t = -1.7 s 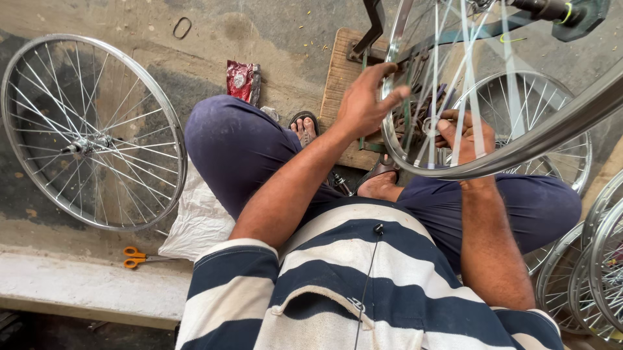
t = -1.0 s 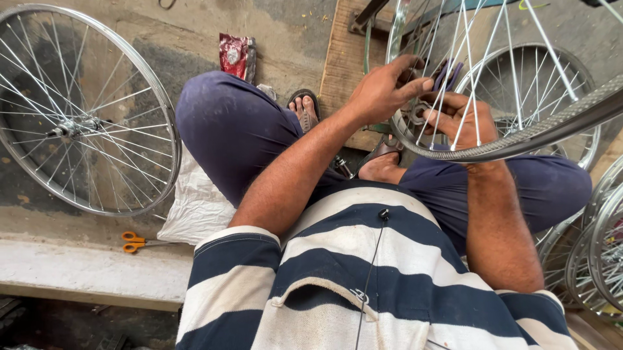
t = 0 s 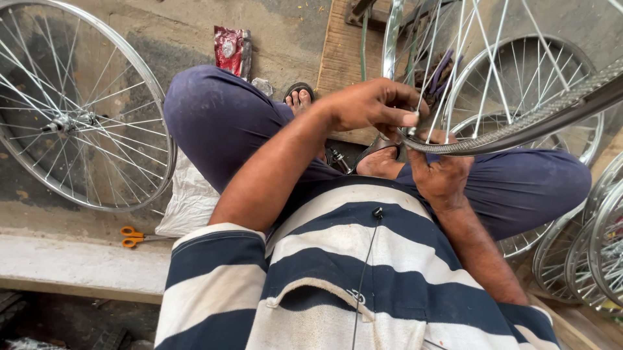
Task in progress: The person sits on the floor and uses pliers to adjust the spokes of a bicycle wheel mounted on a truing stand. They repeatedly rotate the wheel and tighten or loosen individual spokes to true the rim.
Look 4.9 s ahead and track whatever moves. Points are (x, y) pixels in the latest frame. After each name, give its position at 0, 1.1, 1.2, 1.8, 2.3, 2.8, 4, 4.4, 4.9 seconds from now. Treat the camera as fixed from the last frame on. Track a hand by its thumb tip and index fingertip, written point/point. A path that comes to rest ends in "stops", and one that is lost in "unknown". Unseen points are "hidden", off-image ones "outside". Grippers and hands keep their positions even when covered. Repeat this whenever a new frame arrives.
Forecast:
silver spoked bicycle wheel: (492, 34) (479, 49) (480, 50) (482, 46) (477, 43) (492, 16) (487, 16) outside outside
small round metal spoke wrench: (411, 126) (405, 127) (415, 118) (412, 116) (411, 113) hidden hidden (416, 131) (412, 136)
left hand: (416, 121)/(425, 117) (418, 124)/(408, 101) (419, 115)/(402, 87) (419, 115)/(407, 84) (416, 114)/(400, 82) (421, 134)/(416, 100) (420, 107)/(405, 89) (427, 132)/(415, 127) (427, 140)/(425, 126)
right hand: (407, 145)/(421, 138) (405, 141)/(416, 136) (403, 140)/(414, 140) (404, 140)/(412, 136) (403, 139)/(410, 133) (433, 133)/(439, 121) (406, 132)/(416, 122) (413, 151)/(420, 144) (407, 157)/(416, 148)

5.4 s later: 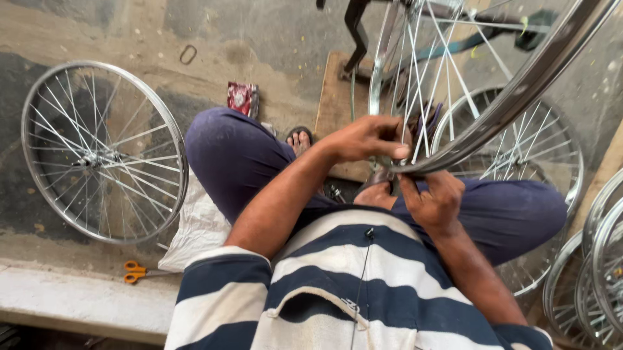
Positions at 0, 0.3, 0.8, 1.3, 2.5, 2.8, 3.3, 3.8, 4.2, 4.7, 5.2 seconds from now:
silver spoked bicycle wheel: (458, 44) (463, 62) (460, 66) (463, 49) (468, 43) (466, 46) (468, 63) (467, 72) (469, 73) (464, 74) (458, 71)
small round metal spoke wrench: (401, 156) (407, 147) (415, 135) (421, 125) (416, 137) (417, 135) (416, 135) (403, 133) hidden hidden hidden
left hand: (409, 154)/(410, 146) (423, 150)/(416, 121) (401, 143)/(389, 125) (416, 129)/(398, 107) (408, 117)/(392, 96) (418, 116)/(404, 100) (412, 114)/(399, 90) (411, 109)/(398, 80) (412, 108)/(398, 80) (408, 105)/(392, 78) (405, 133)/(395, 118)
right hand: (402, 174)/(409, 165) (406, 169)/(414, 159) (408, 133)/(404, 125) (424, 118)/(427, 116) (420, 135)/(423, 129) (422, 136)/(425, 128) (423, 134)/(423, 123) (408, 131)/(409, 120) (392, 145)/(400, 126) (396, 142)/(391, 123) (392, 158)/(401, 154)

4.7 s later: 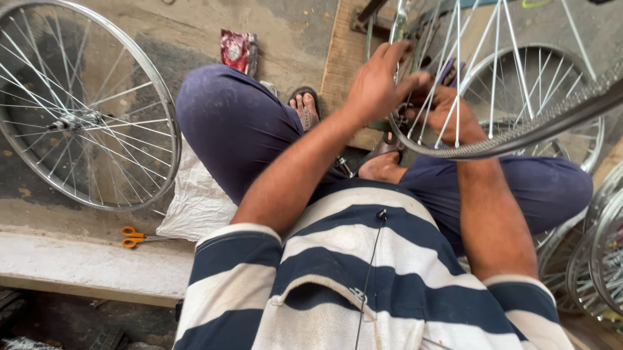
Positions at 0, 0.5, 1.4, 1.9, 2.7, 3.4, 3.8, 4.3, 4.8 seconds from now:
silver spoked bicycle wheel: (496, 39) (489, 34) (492, 3) (497, 23) (485, 31) (501, 5) outside outside outside
small round metal spoke wrench: hidden hidden (410, 127) (420, 129) (408, 116) (418, 129) (411, 118) (404, 107) (403, 106)
left hand: (425, 73)/(408, 39) (417, 106)/(407, 87) (419, 132)/(418, 102) (424, 130)/(437, 118) (413, 123)/(425, 99) (414, 133)/(432, 111) (411, 116)/(401, 89) (412, 114)/(395, 92) (403, 109)/(394, 83)
right hand: (405, 115)/(401, 92) (400, 134)/(412, 131) (406, 147)/(418, 142) (418, 148)/(431, 142) (430, 148)/(452, 139) (422, 150)/(429, 142) (407, 141)/(412, 136) stops

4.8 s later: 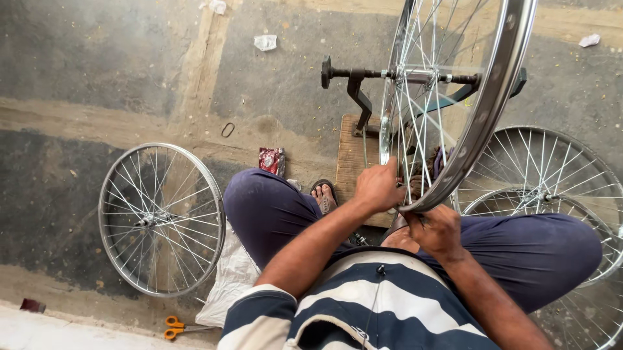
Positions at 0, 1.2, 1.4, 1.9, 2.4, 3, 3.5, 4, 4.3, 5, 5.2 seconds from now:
silver spoked bicycle wheel: (438, 83) (425, 95) (426, 100) (431, 108) (442, 115) (453, 133) (454, 133) (447, 131) (445, 130) (437, 133) (435, 134)
small round metal spoke wrench: (400, 187) (392, 193) (380, 186) (414, 175) (419, 186) hidden hidden hidden hidden (402, 194) (402, 197)
left hand: (400, 189)/(389, 171) (394, 200)/(400, 184) (386, 191)/(386, 175) (398, 185)/(382, 162) (411, 176)/(395, 155) (409, 166)/(397, 143) (411, 165)/(399, 144) (405, 185)/(395, 175) (413, 186)/(398, 173) (401, 193)/(411, 177) (415, 196)/(405, 175)
right hand: (404, 211)/(404, 205) (414, 210)/(405, 203) (393, 193)/(389, 177) (416, 175)/(413, 166) (425, 184)/(420, 171) (407, 194)/(407, 178) (400, 194)/(400, 178) (409, 200)/(405, 186) (403, 208)/(413, 208) stops

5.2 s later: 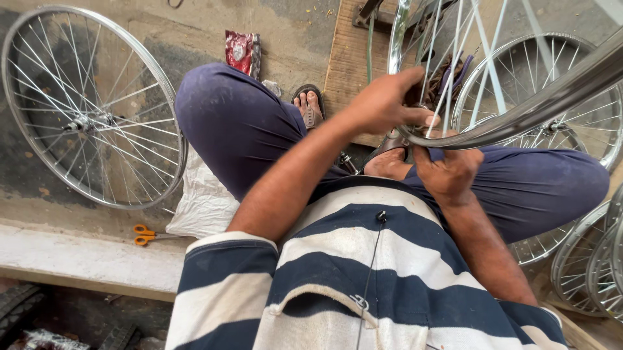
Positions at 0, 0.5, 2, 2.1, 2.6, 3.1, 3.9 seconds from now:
silver spoked bicycle wheel: (492, 34) (491, 31) (492, 34) (490, 36) (491, 34) (494, 29) outside
small round metal spoke wrench: (417, 121) (421, 118) hidden (421, 112) (420, 101) (416, 103) (415, 116)
left hand: (434, 122)/(427, 91) (429, 118)/(440, 108) (428, 118)/(426, 87) (420, 72)/(415, 52) (421, 75)/(422, 63) (420, 84)/(421, 67) (421, 108)/(431, 105)
right hand: (414, 139)/(426, 134) (417, 138)/(435, 134) (439, 112)/(433, 95) (430, 117)/(425, 100) (428, 107)/(429, 83) (416, 113)/(417, 98) (410, 137)/(421, 130)

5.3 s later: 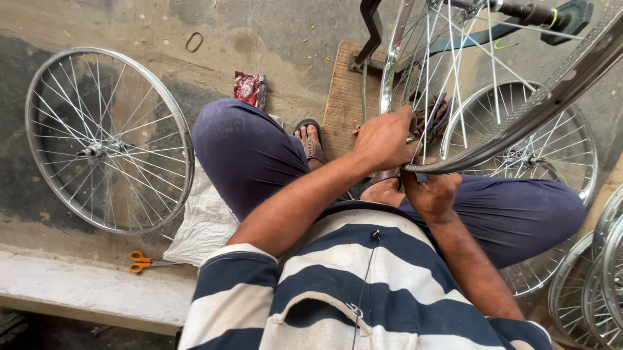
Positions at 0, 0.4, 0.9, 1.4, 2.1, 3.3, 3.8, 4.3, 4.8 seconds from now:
silver spoked bicycle wheel: (477, 44) (469, 41) (475, 44) (465, 59) (467, 51) (469, 47) (469, 49) (467, 55) (469, 68)
small round metal spoke wrench: hidden (408, 146) (418, 147) (394, 124) hidden (405, 148) (414, 135) (422, 124) hidden
left hand: (418, 142)/(405, 119) (418, 154)/(410, 134) (411, 146)/(432, 137) (403, 127)/(399, 108) (416, 143)/(401, 115) (404, 151)/(422, 134) (408, 101)/(400, 88) (419, 112)/(401, 81) (414, 110)/(403, 74)
right hand: (400, 164)/(410, 160) (402, 163)/(413, 156) (414, 167)/(428, 155) (414, 163)/(426, 155) (417, 168)/(428, 158) (413, 173)/(423, 155) (401, 140)/(397, 122) (422, 131)/(425, 114) (398, 144)/(401, 123)

